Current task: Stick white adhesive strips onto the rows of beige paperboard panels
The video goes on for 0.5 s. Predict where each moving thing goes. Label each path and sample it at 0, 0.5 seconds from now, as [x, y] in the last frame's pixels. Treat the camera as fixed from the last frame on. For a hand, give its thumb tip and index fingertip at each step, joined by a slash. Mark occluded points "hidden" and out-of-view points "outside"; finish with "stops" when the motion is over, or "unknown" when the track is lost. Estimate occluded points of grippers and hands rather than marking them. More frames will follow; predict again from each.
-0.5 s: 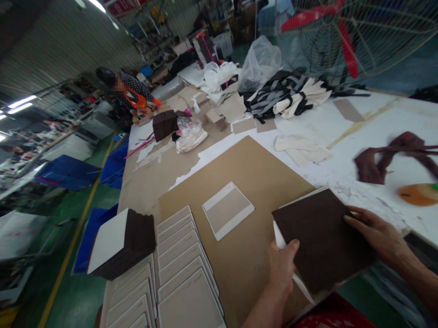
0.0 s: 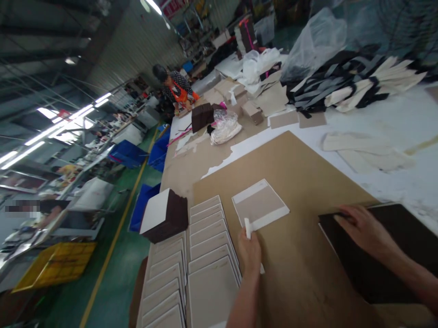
white flat folding tool: [280, 253] [247, 238]
stack of brown-backed beige panels: [383, 253] [370, 245]
right hand: [338, 218]/[336, 211] [275, 202]/[276, 201]

